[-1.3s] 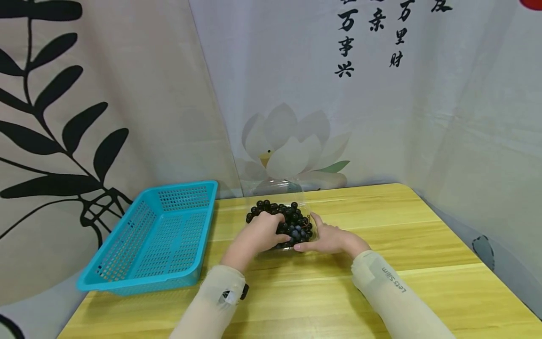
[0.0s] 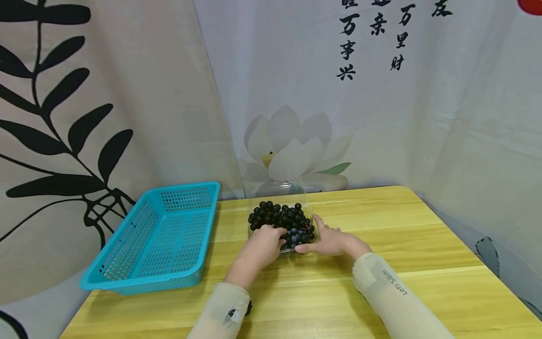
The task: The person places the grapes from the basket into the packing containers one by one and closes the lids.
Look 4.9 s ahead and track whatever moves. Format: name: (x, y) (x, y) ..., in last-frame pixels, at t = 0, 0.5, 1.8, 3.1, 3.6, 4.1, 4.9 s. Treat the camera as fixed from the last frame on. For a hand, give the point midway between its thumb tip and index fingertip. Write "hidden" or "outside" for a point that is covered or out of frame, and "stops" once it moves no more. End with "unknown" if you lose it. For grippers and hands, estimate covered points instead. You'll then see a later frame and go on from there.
left hand: (282, 237) (282, 236) (280, 236) (239, 207) stops
right hand: (300, 228) (300, 228) (301, 229) (306, 203) (307, 200) stops

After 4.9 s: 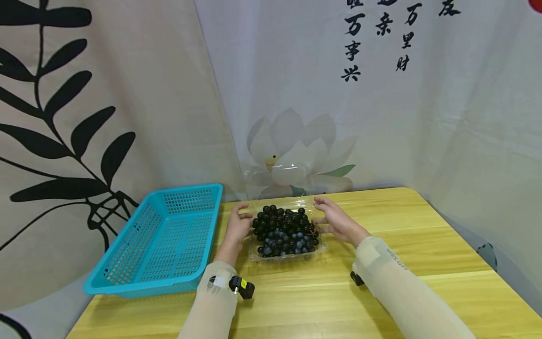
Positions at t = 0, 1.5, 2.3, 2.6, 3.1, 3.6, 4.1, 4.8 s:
left hand: (244, 213) (250, 224) (251, 229) (250, 231) (250, 231) (248, 239) (248, 243) (247, 246)
right hand: (311, 200) (311, 215) (310, 225) (310, 226) (311, 228) (311, 231) (316, 240) (317, 245)

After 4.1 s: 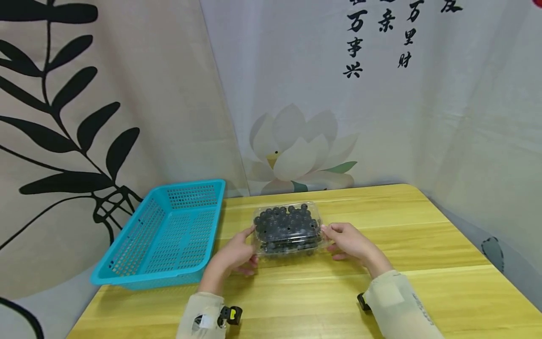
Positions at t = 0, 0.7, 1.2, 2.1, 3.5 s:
right hand: (317, 235) (319, 240) (320, 237) (318, 247) (318, 237)

